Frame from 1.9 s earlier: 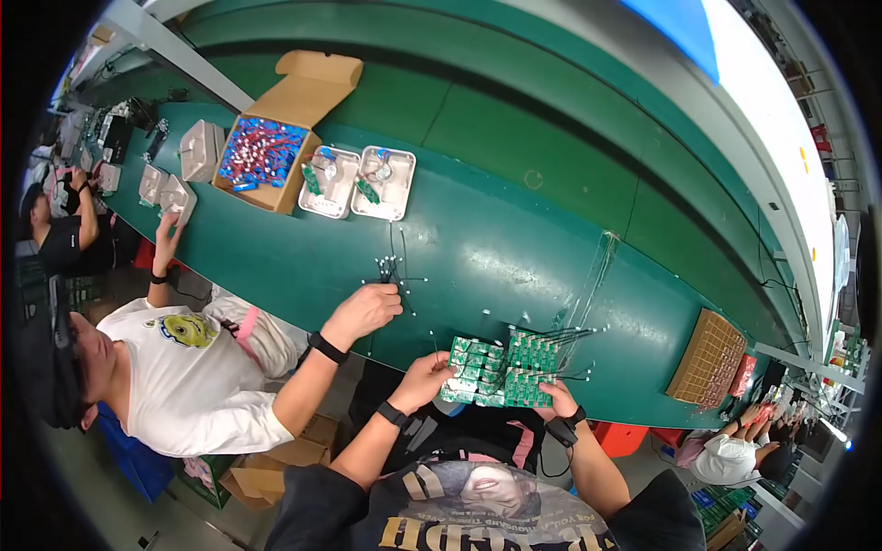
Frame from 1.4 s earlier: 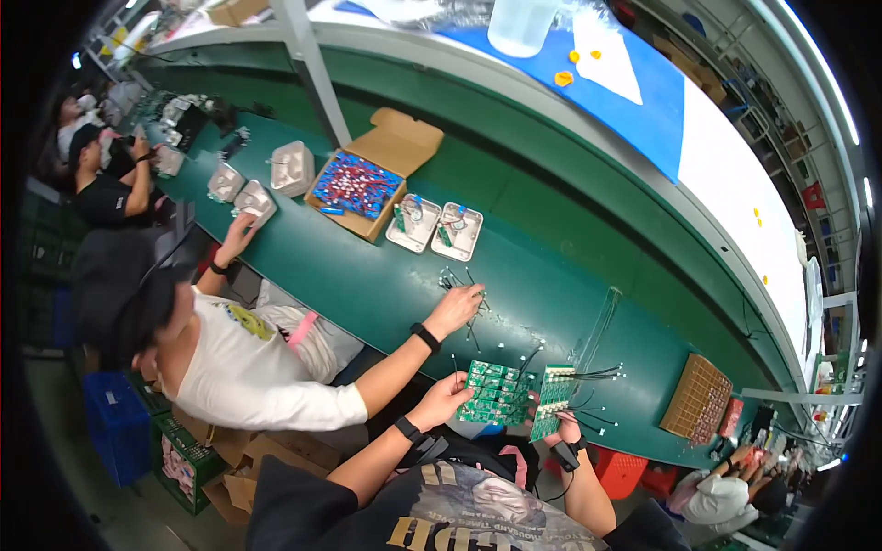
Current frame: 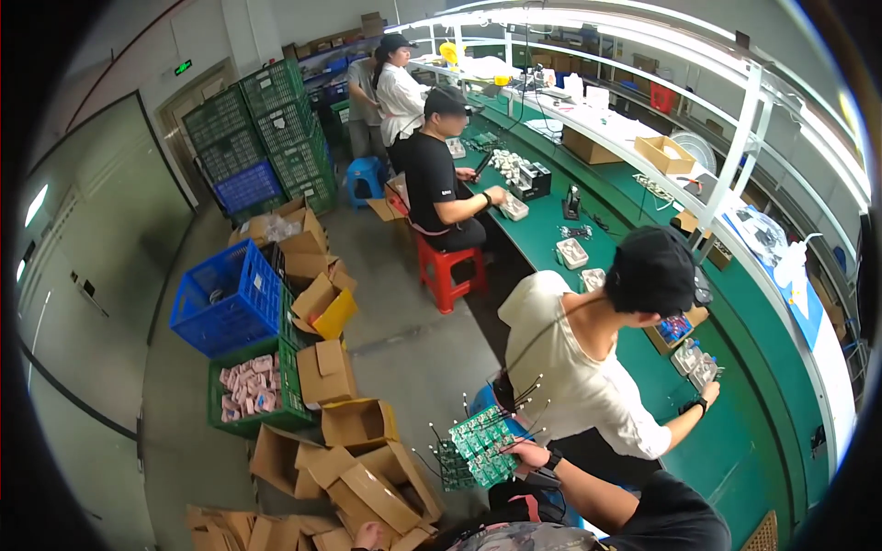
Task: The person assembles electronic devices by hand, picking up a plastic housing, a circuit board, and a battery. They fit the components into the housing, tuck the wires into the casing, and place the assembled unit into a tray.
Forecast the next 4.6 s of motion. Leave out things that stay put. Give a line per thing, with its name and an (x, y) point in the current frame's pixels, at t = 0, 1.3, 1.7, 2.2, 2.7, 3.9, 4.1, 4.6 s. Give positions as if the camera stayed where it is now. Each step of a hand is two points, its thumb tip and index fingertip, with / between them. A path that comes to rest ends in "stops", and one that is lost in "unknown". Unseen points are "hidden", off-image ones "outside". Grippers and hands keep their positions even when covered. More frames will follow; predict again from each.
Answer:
stack of green circuit board panels: (481, 448) (453, 386) (433, 430) (429, 439) (428, 377) (474, 205) (454, 201) (454, 201)
left hand: (380, 519)/(378, 514) (420, 373)/(423, 368) (401, 431)/(417, 423) (408, 449)/(410, 436) (393, 432)/(401, 420) (411, 539)/(413, 535) (419, 530)/(419, 525) (407, 528)/(413, 530)
right hand: (500, 449)/(487, 447) (476, 389)/(467, 376) (444, 420)/(427, 392) (440, 421)/(441, 381) (445, 379)/(437, 365) (495, 209)/(517, 197) (484, 225)/(491, 212) (568, 440)/(572, 441)

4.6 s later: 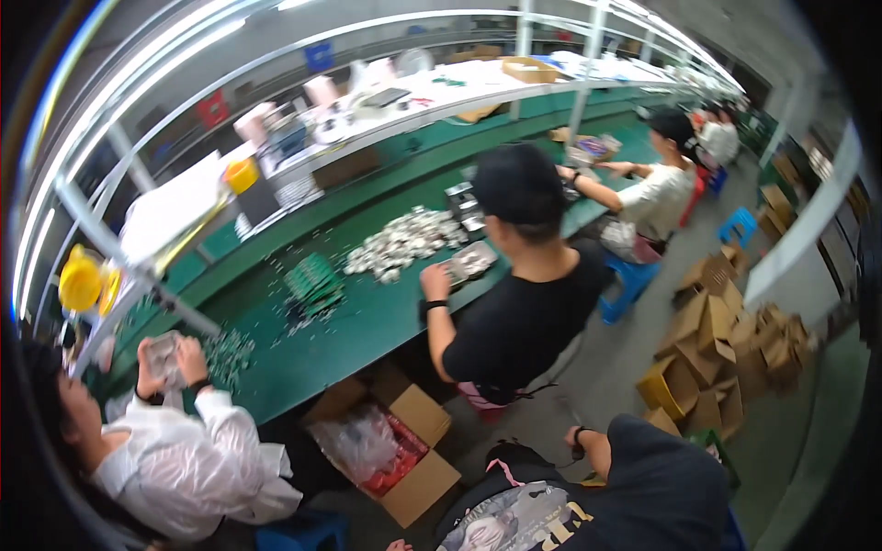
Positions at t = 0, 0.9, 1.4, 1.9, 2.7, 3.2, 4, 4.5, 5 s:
blue plastic stool with white top: hidden (493, 232) (493, 232) (493, 232) (493, 232) (506, 249) hidden hidden hidden
left hand: (401, 531)/(406, 534) (387, 491)/(385, 490) (382, 444)/(382, 445) (449, 463)/(448, 460) (540, 308)/(538, 316) (589, 259)/(590, 272) (563, 318)/(565, 339) (589, 318)/(597, 328) (537, 281)/(551, 289)
right hand: (561, 446)/(565, 448) (537, 486)/(536, 485) (538, 485)/(534, 481) (626, 411)/(629, 420) (557, 203)/(564, 207) (501, 228)/(501, 228) (474, 224)/(475, 229) (507, 211)/(510, 220) (544, 184)/(546, 195)

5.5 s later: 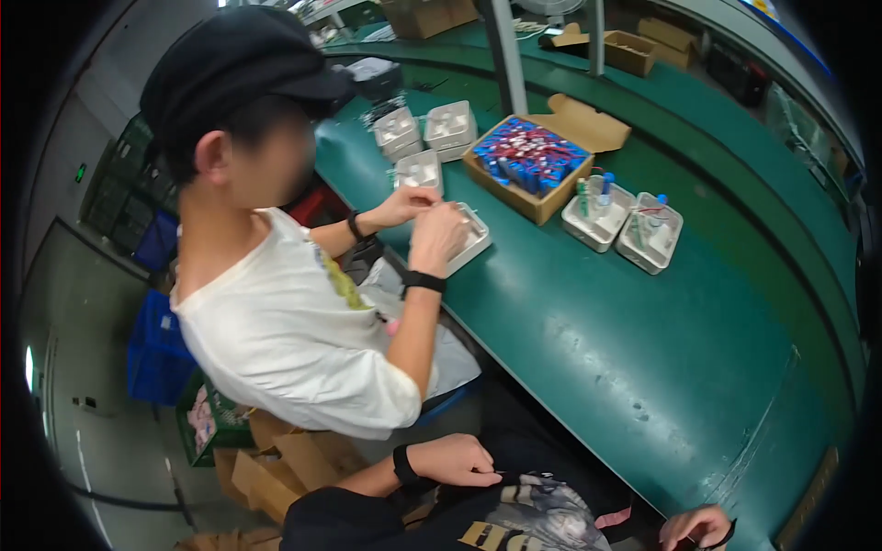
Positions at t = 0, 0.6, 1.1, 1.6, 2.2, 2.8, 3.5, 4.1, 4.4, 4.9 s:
white plastic housing: (649, 233) (649, 233) (649, 241) (651, 273) (679, 321) (665, 340) (672, 362) (669, 365) (670, 352) (675, 363)
small green circuit board: (637, 230) (637, 230) (635, 232) (641, 256) (678, 301) (674, 317) (696, 339) (694, 346) (683, 330) (693, 329)
blue cylindrical battery: (661, 201) (661, 201) (670, 216) (677, 264) (703, 321) (691, 350) (712, 358) (709, 357) (715, 346) (706, 351)
left hand: (496, 482)/(471, 479) (636, 296)/(636, 272) (634, 293)/(623, 264) (630, 310)/(618, 280) (638, 335)/(635, 312) (651, 316)/(653, 304) (674, 329)/(672, 329) (680, 338)/(678, 338) (651, 343)/(660, 305) (644, 352)/(667, 322)
right hand: (693, 546)/(670, 545) (704, 358)/(694, 355) (713, 366)/(701, 368) (711, 364)/(697, 367) (697, 355)/(696, 343) (680, 350)/(682, 340) (698, 357)/(705, 345) (690, 367)/(695, 352) (684, 360)/(685, 350) (688, 364)/(693, 358)

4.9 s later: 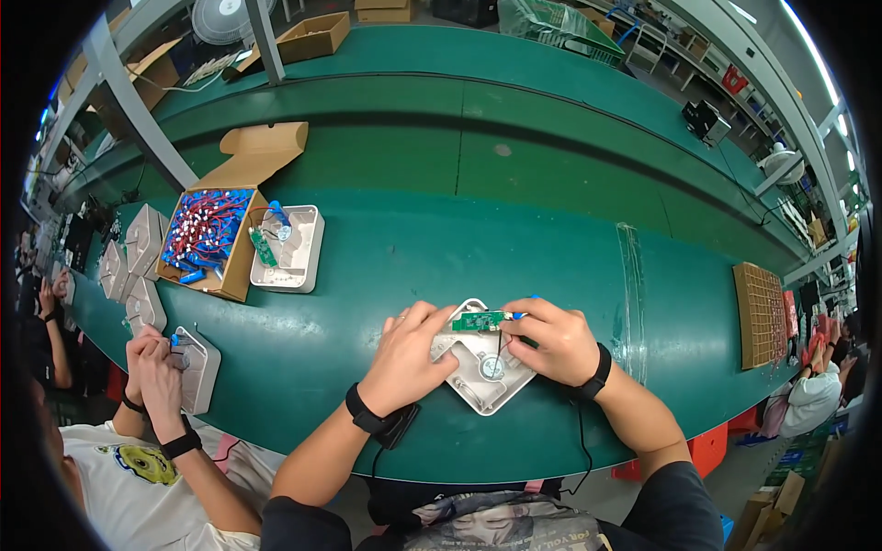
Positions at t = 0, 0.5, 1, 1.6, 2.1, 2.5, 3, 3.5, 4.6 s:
white plastic housing: (484, 361) (462, 351) (477, 379) (501, 388) (503, 389) (499, 391) (495, 376) (490, 352) (497, 368)
small green circuit board: (478, 321) (496, 304) (471, 343) (478, 351) (478, 352) (481, 355) (468, 344) (454, 326) (459, 338)
blue cylindrical battery: (521, 314) (533, 307) (538, 309) (538, 314) stops
left hand: (447, 357)/(454, 308) (454, 355)/(464, 307) (460, 364)/(475, 324) (471, 371)/(472, 357) (470, 370)/(470, 362) (471, 372)/(471, 364) (461, 361)/(456, 357) (450, 343)/(442, 341) (457, 355)/(450, 351)
right hand: (509, 340)/(509, 332) (517, 329)/(517, 321) (507, 350)/(504, 340) (506, 359)/(504, 352) (509, 359)/(506, 356) (515, 363)/(507, 357) (513, 347)/(509, 337) (486, 367)/(485, 343) (523, 333)/(513, 309)

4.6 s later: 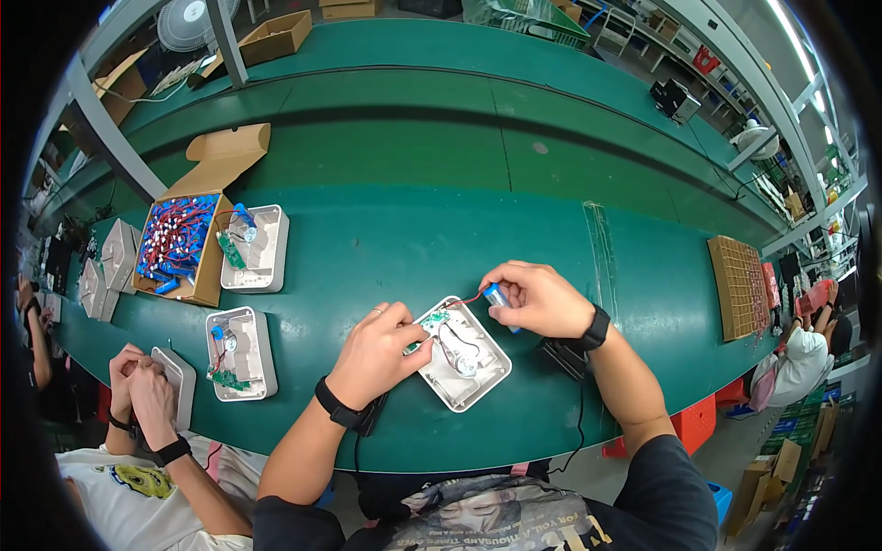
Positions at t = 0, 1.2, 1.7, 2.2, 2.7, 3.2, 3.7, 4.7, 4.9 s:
white plastic housing: (458, 354) (450, 357) (496, 163) (553, 163) stops
white plastic housing: (254, 249) (254, 249) (257, 244) (380, 272) (419, 319) (423, 316) (433, 324) (427, 341) (432, 344)
small green circuit board: (230, 251) (230, 251) (230, 251) (354, 259) (403, 297) (399, 291) (424, 302) (411, 305) (413, 303)
blue cylindrical battery: (499, 303) (470, 340) (519, 165) (568, 163) stops
blue cylindrical battery: (244, 215) (244, 215) (244, 215) (395, 241) (443, 296) (467, 256) (463, 295) (461, 306) (460, 308)
left hand: (427, 344)/(419, 341) (433, 335)/(425, 329) (306, 267)/(292, 248) (384, 308)/(394, 290) (410, 290)/(395, 284) (419, 290)/(398, 294) (431, 287)/(424, 295) (420, 314)/(407, 293) (423, 306)/(415, 298)
right hand: (491, 318)/(479, 295) (499, 348)/(491, 331) (532, 173)/(528, 185) (499, 198)/(501, 181) (452, 305)/(447, 280) (476, 261)/(461, 235) (465, 291)/(441, 272) (443, 311)/(438, 302) (453, 308)/(445, 298)

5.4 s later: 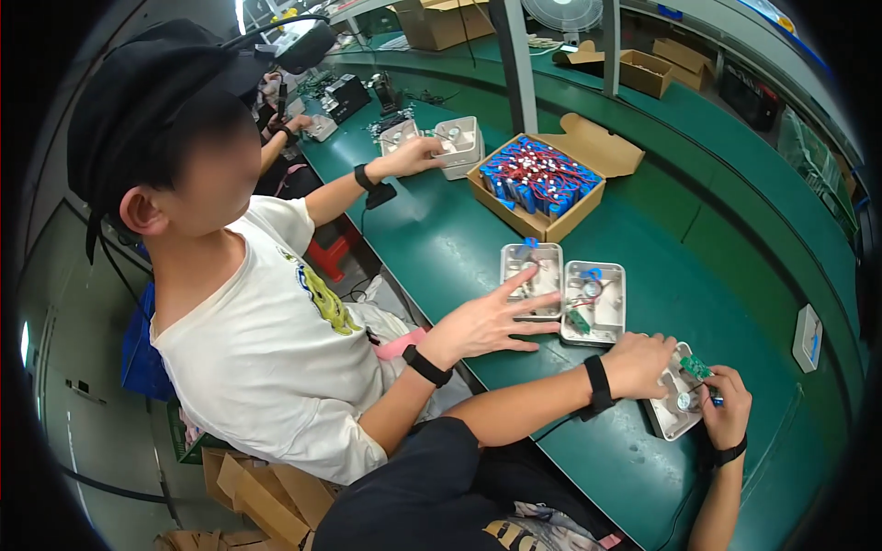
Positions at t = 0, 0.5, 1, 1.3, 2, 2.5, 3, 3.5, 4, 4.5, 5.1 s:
white plastic housing: (674, 394) (675, 406) (672, 412) (653, 412) (655, 421) (657, 428) (655, 434) (664, 411) (665, 405) stops
small green circuit board: (696, 368) (698, 371) (703, 367) (672, 369) (678, 389) (676, 388) (673, 390) (672, 374) stops
blue cylindrical battery: (715, 398) hidden hidden hidden (722, 390) (722, 390) (722, 390) (702, 394) (710, 390) (703, 386) (694, 407)
left hand: (659, 386)/(658, 357) (665, 381)/(678, 356) (673, 389)/(680, 367) (658, 386)/(677, 360) (652, 398)/(666, 375) (656, 404)/(668, 387) (653, 407)/(655, 399) (656, 389)/(654, 384) (659, 381)/(654, 377) stops
right hand: (706, 390)/(710, 384) (708, 393)/(711, 388) (710, 391)/(714, 383) (687, 390)/(690, 383) (689, 415)/(691, 408) (682, 422)/(686, 406) (680, 422)/(681, 412) (704, 413)/(708, 396) (663, 431)/(671, 411) (706, 394)/(711, 373) (690, 403)/(700, 385)

